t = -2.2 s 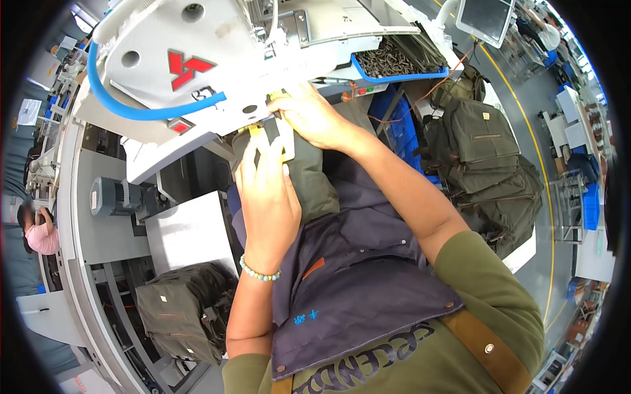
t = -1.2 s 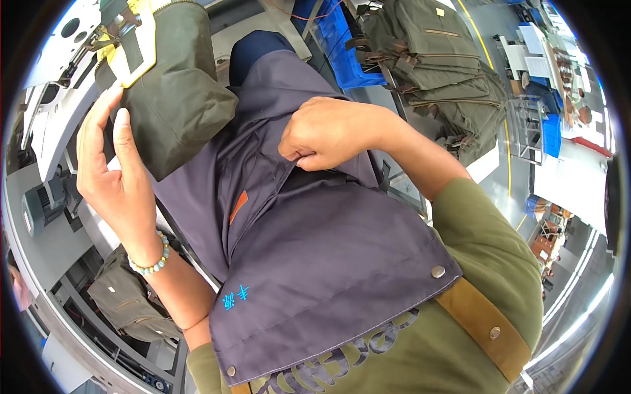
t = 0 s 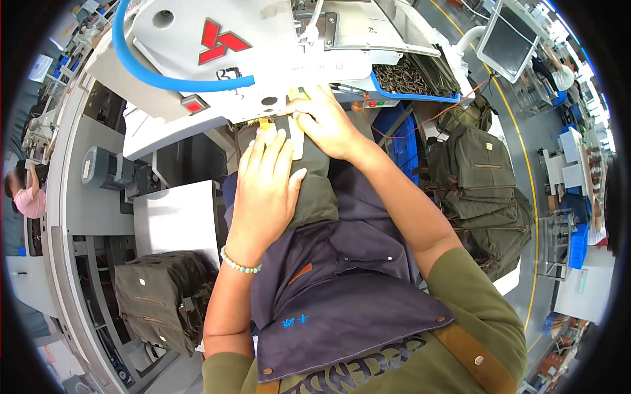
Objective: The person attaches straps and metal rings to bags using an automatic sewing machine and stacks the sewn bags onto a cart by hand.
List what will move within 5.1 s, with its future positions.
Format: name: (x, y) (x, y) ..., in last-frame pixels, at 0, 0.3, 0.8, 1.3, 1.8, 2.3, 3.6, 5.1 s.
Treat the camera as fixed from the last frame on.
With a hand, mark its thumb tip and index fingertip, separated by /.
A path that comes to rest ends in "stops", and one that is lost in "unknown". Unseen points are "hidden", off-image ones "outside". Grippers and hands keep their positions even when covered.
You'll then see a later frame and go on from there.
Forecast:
olive green zippered pouch: (311, 182) (310, 178) (310, 178) (299, 183) (284, 162) (294, 168) (291, 159) (281, 181)
left hand: (299, 172)/(289, 143) (297, 171)/(290, 143) (296, 171)/(288, 139) (283, 171)/(273, 147) (247, 146)/(251, 124) (255, 146)/(261, 121) (249, 140)/(258, 116) (225, 131)/(223, 123)
right hand: (298, 117)/(286, 114) (298, 117)/(284, 113) (297, 117)/(284, 112) (290, 117)/(279, 111) (288, 98)/(272, 89) (296, 103)/(282, 98) (294, 89)/(285, 82) (307, 117)/(308, 111)

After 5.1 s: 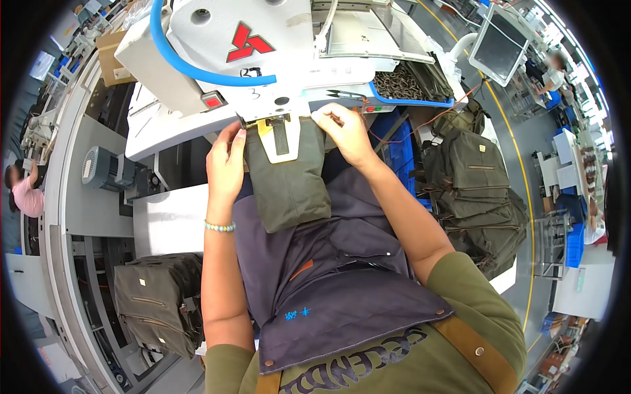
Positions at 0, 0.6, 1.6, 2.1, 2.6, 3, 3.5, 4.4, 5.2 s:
olive green zippered pouch: (288, 179) (297, 182) (293, 198) (301, 193) (297, 198) (301, 198) (307, 203) (302, 231) (301, 234)
black thread snips on orange cord: (346, 94) (346, 94) (346, 94) (346, 94) (346, 94) (346, 94) (353, 101) (363, 112) hidden
left hand: (237, 130)/(233, 124) (259, 133)/(253, 145) (254, 155)/(246, 164) (254, 149)/(247, 145) (252, 161)/(251, 160) (255, 161)/(254, 164) (254, 195)/(252, 202) (262, 246)/(259, 252) (277, 256)/(273, 260)
right hand: (313, 120)/(314, 114) (319, 120)/(328, 127) (326, 153)/(331, 161) (332, 137)/(338, 147) (299, 116)/(290, 107) (300, 119)/(286, 112) (344, 90)/(334, 92) (361, 99)/(354, 103) (309, 185)/(286, 175)

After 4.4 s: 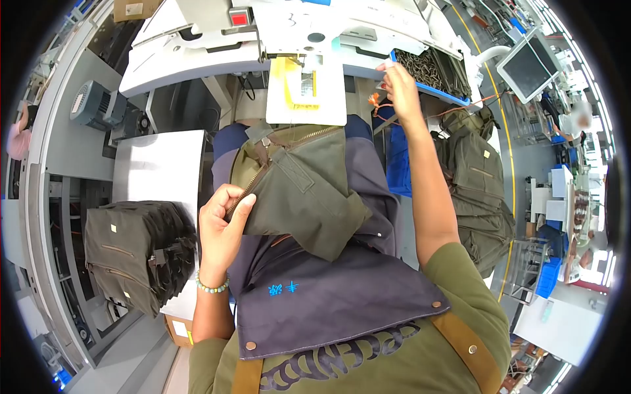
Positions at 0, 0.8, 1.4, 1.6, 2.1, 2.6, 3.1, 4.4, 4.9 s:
olive green zippered pouch: (301, 187) (300, 189) (299, 190) (291, 190) (234, 187) (260, 188) (291, 182) (299, 207) (303, 217)
black thread snips on orange cord: (385, 81) hidden hidden hidden hidden (328, 120) (351, 52) (359, 58) (359, 58)
left hand: (252, 197)/(247, 203) (267, 211)/(261, 215) (257, 209)/(251, 215) (232, 201)/(227, 203) (174, 150)/(166, 146) (216, 171)/(214, 167) (242, 154)/(248, 150) (270, 174)/(267, 178) (271, 188)/(269, 189)
right hand: (386, 67)/(377, 70) (322, 134)/(297, 119) (307, 138)/(285, 122) (284, 129)/(263, 110) (262, 114)/(254, 104) (311, 108)/(315, 79) (360, 56)/(354, 42) (324, 160)/(313, 152) (315, 178)/(306, 163)

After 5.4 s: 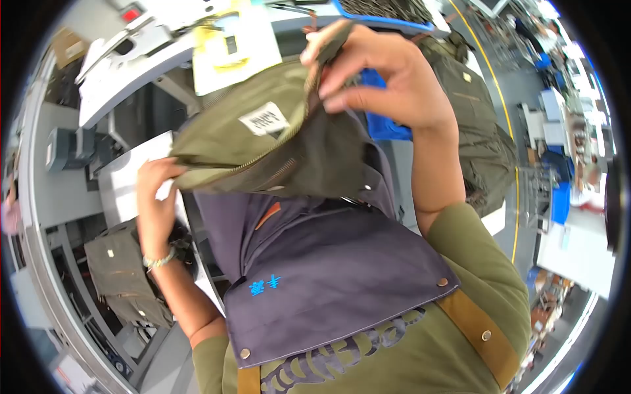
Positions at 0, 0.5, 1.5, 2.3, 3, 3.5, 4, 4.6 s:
olive green zippered pouch: (271, 136) (252, 154) (222, 160) (222, 198) (238, 188) (221, 188) (227, 133) (245, 157)
left hand: (175, 186)/(178, 171) (226, 219)/(217, 215) (198, 225)/(177, 212) (196, 218)/(164, 218) (261, 220)/(212, 206) (201, 182)/(159, 190) (122, 125)/(158, 159) (236, 122)/(240, 161)
right hand: (331, 105)/(325, 93) (345, 203)/(336, 183) (276, 210)/(287, 201) (297, 217)/(292, 210) (232, 247)/(226, 247) (231, 165)/(220, 168) outside outside

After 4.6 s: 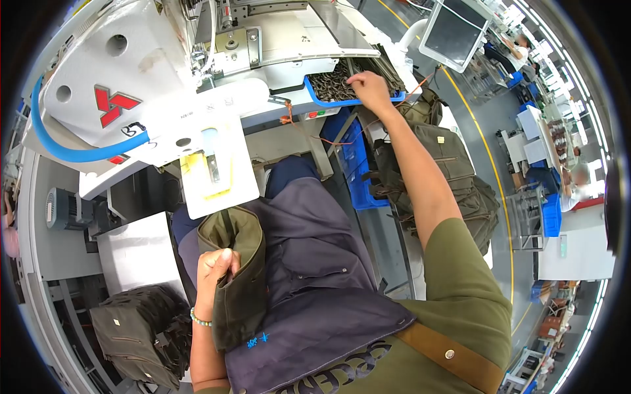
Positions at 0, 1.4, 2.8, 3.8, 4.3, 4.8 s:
olive green zippered pouch: (237, 276) (245, 287) (245, 287) (238, 287) (242, 277) (240, 281)
olive strap with white stripe: (352, 71) (254, 243) (249, 249) (262, 239) (268, 236) (281, 154)
small metal ring: hidden (296, 253) (245, 253) (246, 249) (254, 245) (276, 152)
left hand: (226, 249)/(233, 277) (235, 260)/(249, 267) (229, 255)/(239, 247) (217, 258)/(236, 265) (232, 258)/(243, 271) (224, 254)/(228, 250)
right hand: (355, 81)/(349, 82) (295, 257)/(279, 241) (282, 242)/(273, 236) (244, 262)/(240, 246) (252, 256)/(248, 236) (278, 157)/(273, 137)

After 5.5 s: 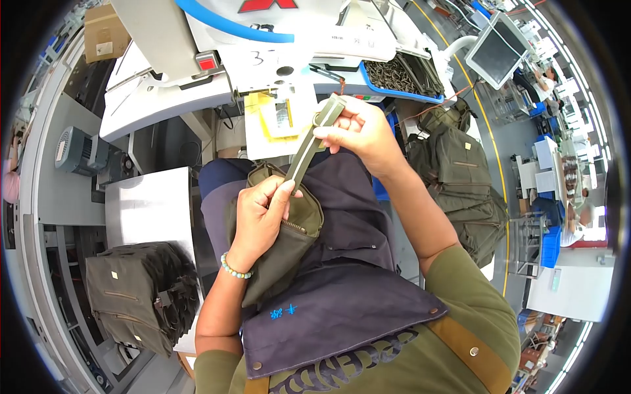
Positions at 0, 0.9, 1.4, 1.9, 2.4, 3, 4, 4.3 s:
olive strap with white stripe: (313, 141) (283, 100) (282, 104) stops
left hand: (291, 182)/(296, 198) (295, 217)/(260, 224) (313, 203)/(286, 207) (309, 181)/(286, 183) (304, 179)/(281, 174) (300, 174)/(283, 173) (298, 174)/(280, 169) (286, 181)/(271, 185)
right hand: (318, 132)/(315, 118) (295, 47)/(288, 51) (293, 71)/(285, 75) (287, 74)/(292, 81) (288, 76)/(291, 75) (332, 122)/(308, 113) (305, 134)/(288, 115) (324, 157)/(300, 145)

